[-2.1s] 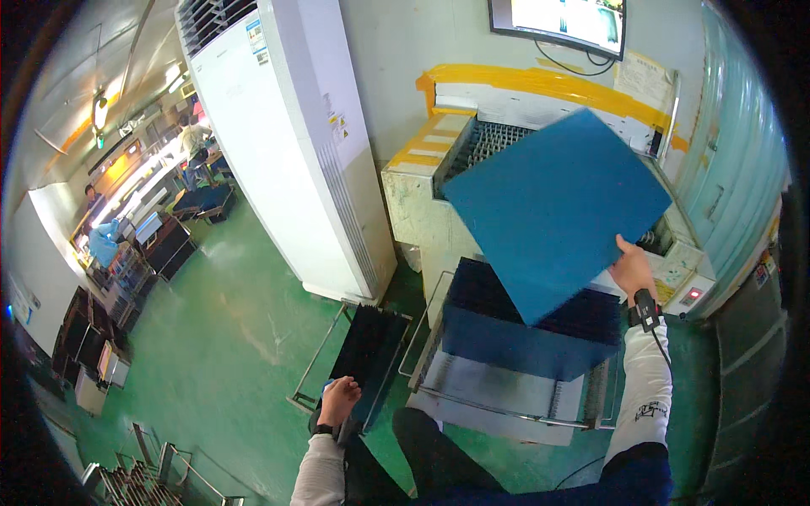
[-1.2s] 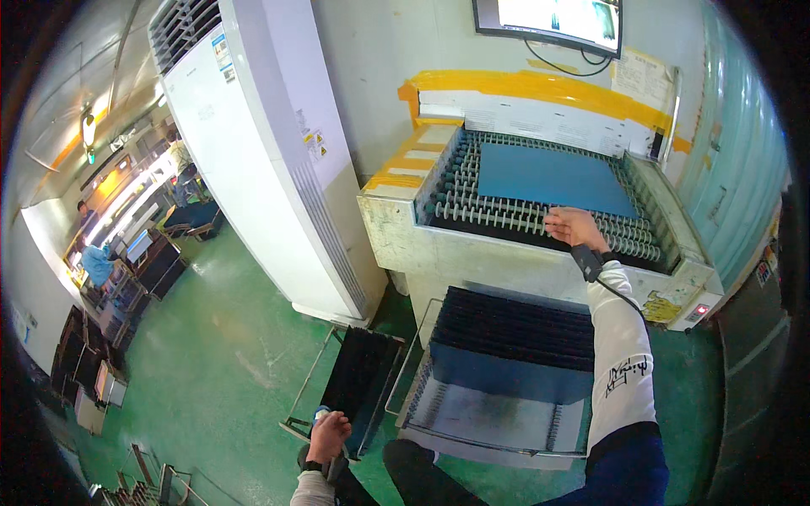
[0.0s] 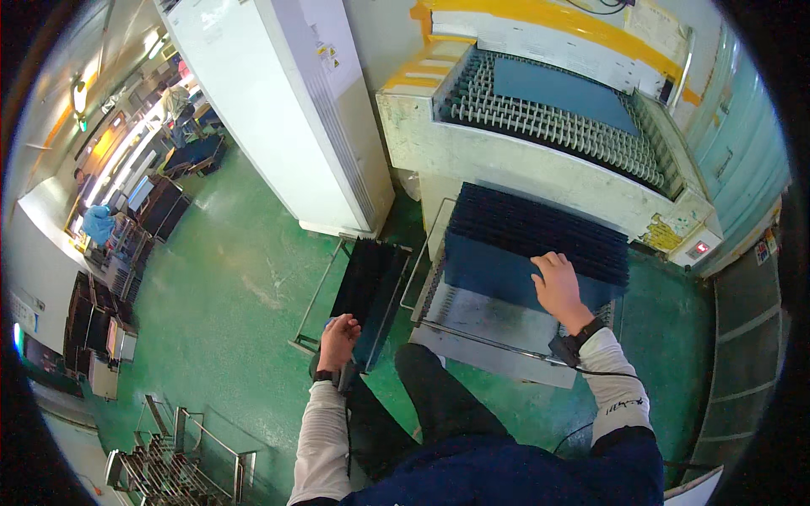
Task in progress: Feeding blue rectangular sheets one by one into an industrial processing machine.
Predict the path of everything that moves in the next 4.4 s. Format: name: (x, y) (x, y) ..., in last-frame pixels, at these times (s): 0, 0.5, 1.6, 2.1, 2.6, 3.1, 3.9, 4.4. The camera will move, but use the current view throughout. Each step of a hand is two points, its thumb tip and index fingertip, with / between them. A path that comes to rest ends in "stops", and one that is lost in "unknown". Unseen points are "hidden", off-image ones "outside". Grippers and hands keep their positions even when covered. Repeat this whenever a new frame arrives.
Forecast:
blue rectangular sheet: (523, 278) (524, 283) (581, 145) (573, 145) (575, 135) (574, 132) (568, 114) (568, 114)
right hand: (536, 278)/(535, 262) (526, 276)/(532, 271) (638, 192)/(636, 191) (612, 183)/(607, 185) (604, 172)/(604, 174) (604, 169)/(603, 177) (597, 175)/(591, 179) (542, 261)/(543, 251)

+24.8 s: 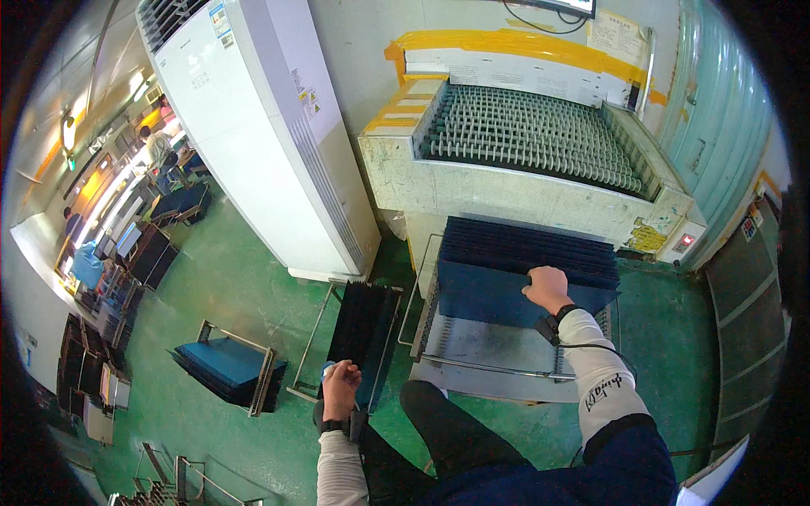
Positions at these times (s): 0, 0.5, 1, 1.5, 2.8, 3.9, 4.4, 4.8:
blue rectangular sheet: (520, 296) (521, 296) (521, 295) (520, 296) (521, 295) (521, 296) (521, 296) (518, 275)
right hand: (526, 291)/(534, 283) (526, 291)/(533, 282) (526, 290)/(534, 281) (526, 291)/(533, 281) (526, 292)/(532, 280) (528, 289)/(533, 280) (528, 291)/(533, 281) (552, 264)/(555, 245)

